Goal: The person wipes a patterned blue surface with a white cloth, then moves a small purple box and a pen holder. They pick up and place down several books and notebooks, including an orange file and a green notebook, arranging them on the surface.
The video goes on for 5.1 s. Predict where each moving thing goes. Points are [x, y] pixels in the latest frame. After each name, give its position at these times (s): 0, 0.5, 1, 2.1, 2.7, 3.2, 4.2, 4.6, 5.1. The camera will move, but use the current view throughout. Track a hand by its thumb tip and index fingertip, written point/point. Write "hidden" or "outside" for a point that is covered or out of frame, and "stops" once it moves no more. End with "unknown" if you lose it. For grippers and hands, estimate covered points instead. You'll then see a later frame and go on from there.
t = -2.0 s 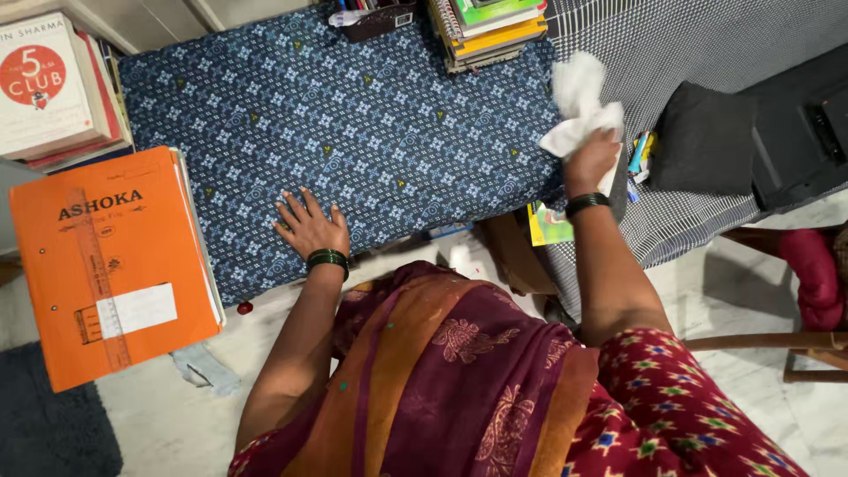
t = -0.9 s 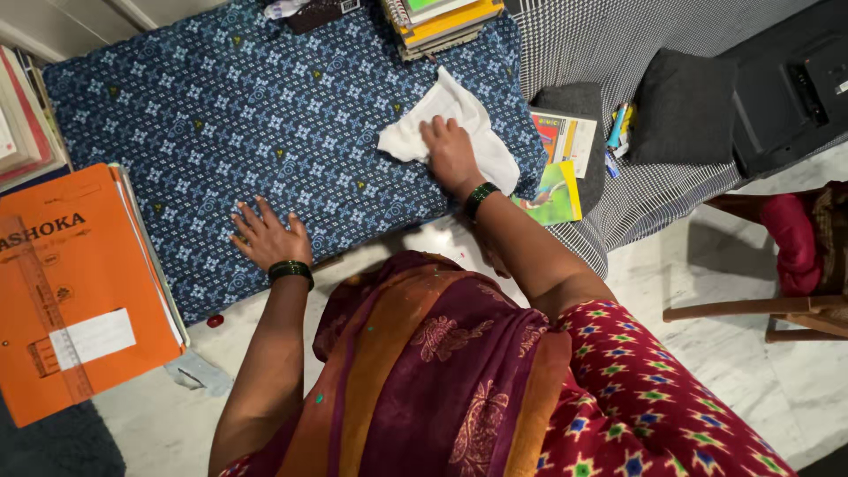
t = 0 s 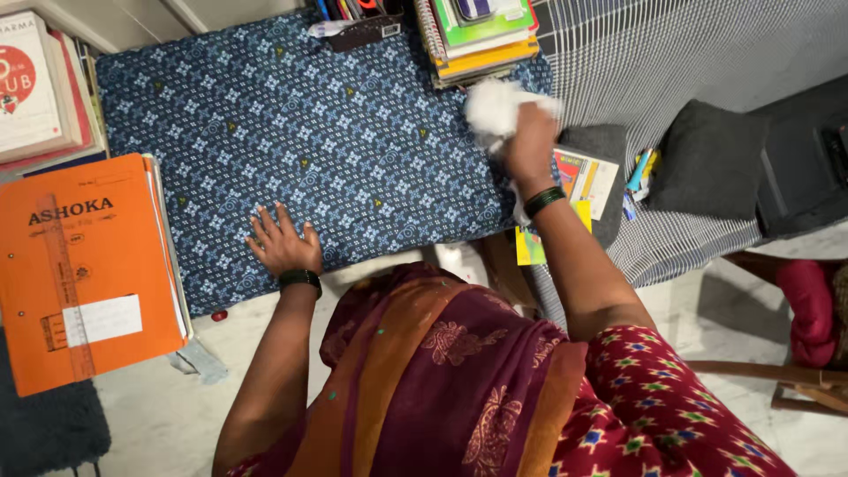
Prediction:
white cloth: [501, 111] [497, 103] [501, 107] [427, 179] [452, 151] [401, 279] [316, 186] [342, 170] [393, 164]
right hand: [500, 128]/[517, 117] [504, 120]/[494, 102] [516, 118]/[514, 94] [475, 170]/[449, 169] [471, 151]/[472, 139] [430, 257]/[411, 254] [350, 211]/[318, 188] [363, 182]/[357, 176] [394, 86]/[397, 88]

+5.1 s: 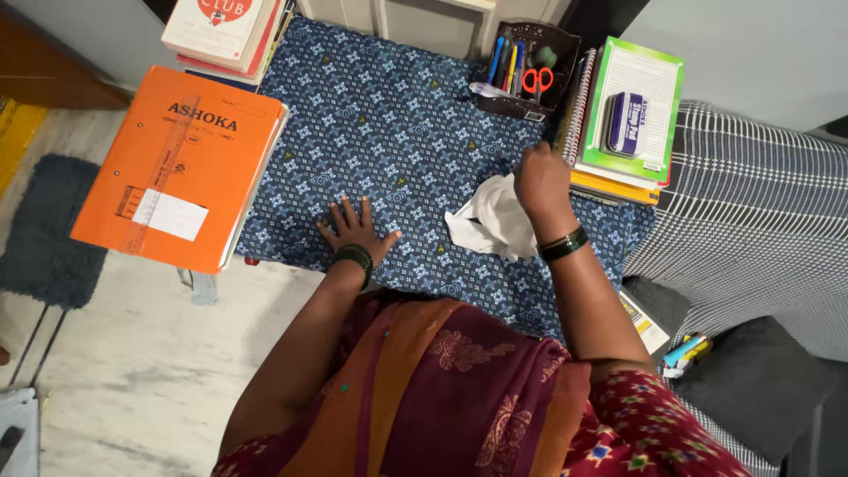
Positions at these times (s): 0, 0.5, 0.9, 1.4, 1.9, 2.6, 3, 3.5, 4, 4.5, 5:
orange-handled scissors: [537, 81] [533, 79] [531, 78] [537, 83] [555, 77] [542, 93] [538, 94] [534, 101] [553, 107] stops
right hand: [526, 163]/[527, 166] [536, 79]/[544, 50] [529, 83]/[539, 69] [552, 74]/[551, 64] [565, 72]/[568, 68] [549, 80]/[551, 81] [554, 86]/[550, 80] [539, 100]/[535, 86] [454, 151]/[455, 122] [456, 158]/[460, 132] [482, 146]/[502, 125]

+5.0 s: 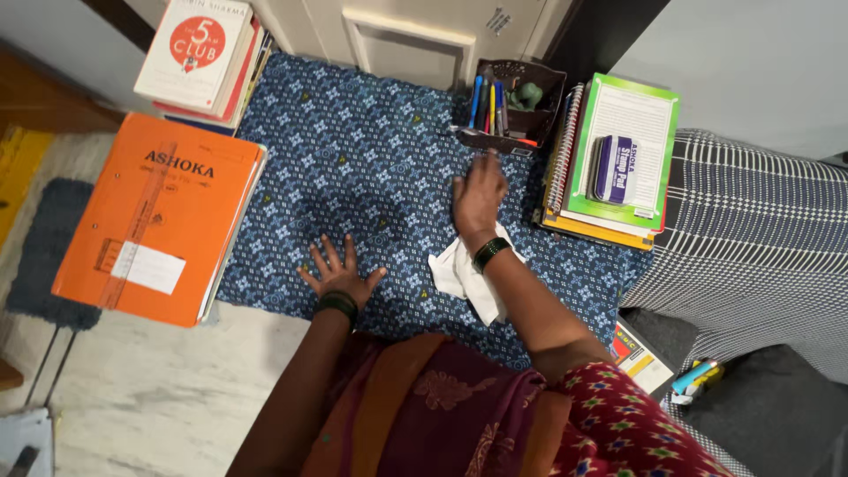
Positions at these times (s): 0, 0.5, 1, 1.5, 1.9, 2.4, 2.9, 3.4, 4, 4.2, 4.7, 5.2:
dark brown pen holder: [511, 107] [511, 107] [507, 114] [513, 114] [516, 116] [518, 115] [518, 116] [518, 120] [517, 125] [506, 111] stops
left hand: [385, 270]/[346, 234] [403, 233]/[376, 195] [465, 185]/[444, 139] [487, 180]/[473, 134] [483, 188]/[471, 143] [480, 195]/[474, 146] [479, 198]/[468, 151] [475, 205]/[468, 153] [477, 209]/[468, 154] [470, 214]/[457, 153] [433, 235]/[415, 181] [413, 251]/[393, 204]
right hand: [458, 180]/[478, 157] [483, 167]/[537, 152] [493, 169]/[549, 152] [495, 173]/[552, 156] [512, 176]/[549, 161] [510, 176]/[554, 159] [509, 177]/[557, 157] [511, 179]/[556, 160] [515, 182]/[555, 163] [513, 180]/[553, 163] [479, 184]/[510, 161] [456, 197]/[458, 180]

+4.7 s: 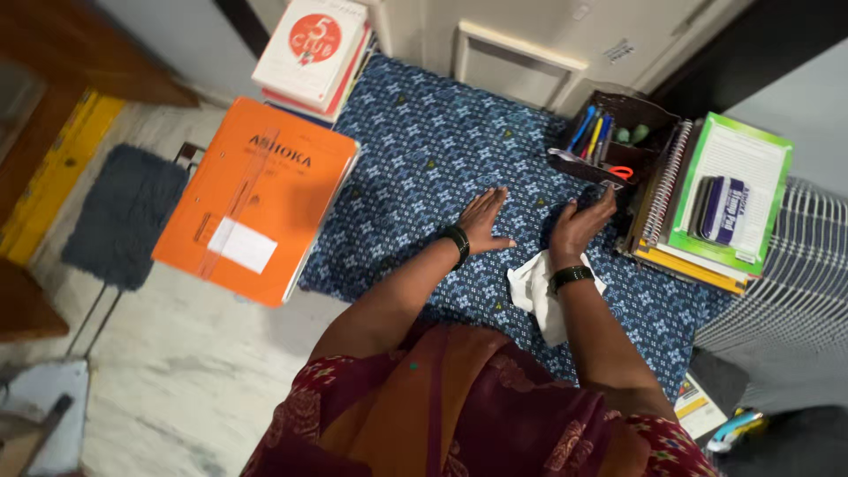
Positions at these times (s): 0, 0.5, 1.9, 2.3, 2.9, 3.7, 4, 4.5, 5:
white 5 AM Club book: [311, 48] [311, 48] [311, 48] [311, 48] [332, 53] [339, 54] stops
left hand: [513, 245]/[503, 187] [490, 258]/[477, 207] [449, 251]/[439, 222] [370, 140]/[367, 131] [305, 51]/[289, 45] [313, 64]/[309, 68] [294, 47]/[313, 60] [285, 28]/[313, 46] [310, 26]/[281, 3]
right hand: [573, 203]/[614, 185] [545, 211]/[552, 195] [518, 231]/[522, 215] [457, 215]/[468, 196] [335, 154]/[352, 117] [356, 108]/[386, 96] [361, 77]/[361, 79] [378, 66]/[371, 72] [360, 75]/[384, 65]

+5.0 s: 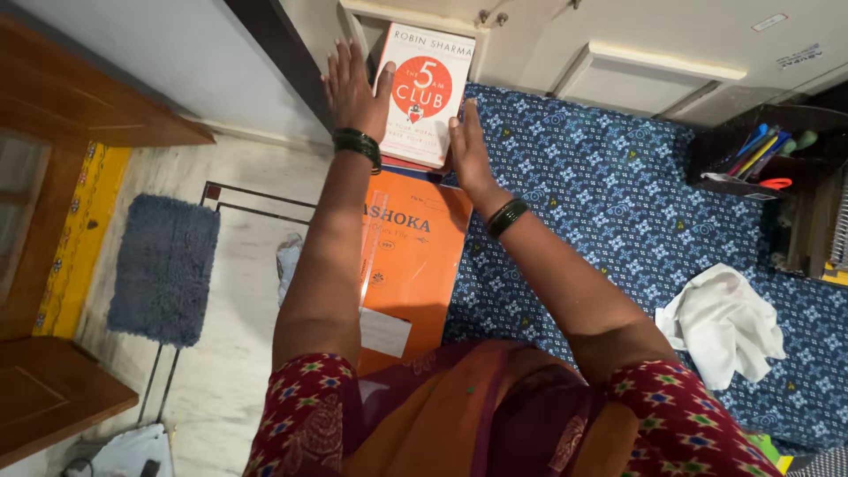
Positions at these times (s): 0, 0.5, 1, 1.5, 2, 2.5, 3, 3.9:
white 5 AM Club book: [420, 93] [425, 95] [431, 94] [425, 97] [425, 96] [424, 116] [436, 100] [436, 100]
left hand: [390, 71]/[352, 47] [414, 112]/[366, 80] [417, 112]/[393, 71] [409, 122]/[410, 88] [409, 122]/[409, 87] [384, 142]/[361, 114] [366, 164]/[362, 165] [365, 154]/[369, 154]
right hand: [453, 121]/[468, 103] [441, 128]/[459, 107] [424, 157]/[448, 107] [421, 178]/[417, 127] [422, 184]/[416, 125] [413, 215]/[418, 170] [415, 245]/[415, 216] [430, 239]/[431, 208]

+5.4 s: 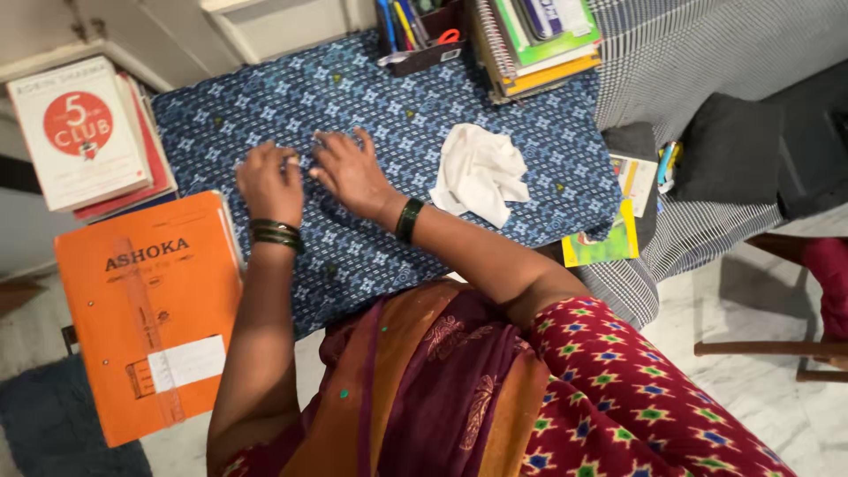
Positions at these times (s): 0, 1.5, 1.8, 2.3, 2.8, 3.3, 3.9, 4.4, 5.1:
green-bordered notebook: [546, 24] [516, 11] [519, 6] [519, 5] [513, 32] [474, 70] [378, 167] [354, 180] [357, 169]
purple stamp pad box: [541, 16] [541, 16] [541, 16] [524, 15] [519, 44] [469, 85] [368, 187] [346, 200] [346, 188]
left hand: [293, 162]/[290, 154] [479, 77]/[471, 34] [487, 74]/[485, 43] [492, 63]/[482, 33] [490, 74]/[483, 56] [440, 117]/[436, 89] [351, 207]/[343, 182] [320, 201]/[314, 191] [461, 103]/[457, 77]
right hand: [314, 173]/[315, 150] [552, 53]/[562, 33] [554, 48]/[561, 38] [565, 54]/[575, 36] [568, 74]/[572, 57] [521, 115]/[525, 95] [427, 198]/[432, 183] [404, 195]/[405, 194] [542, 58]/[554, 43]

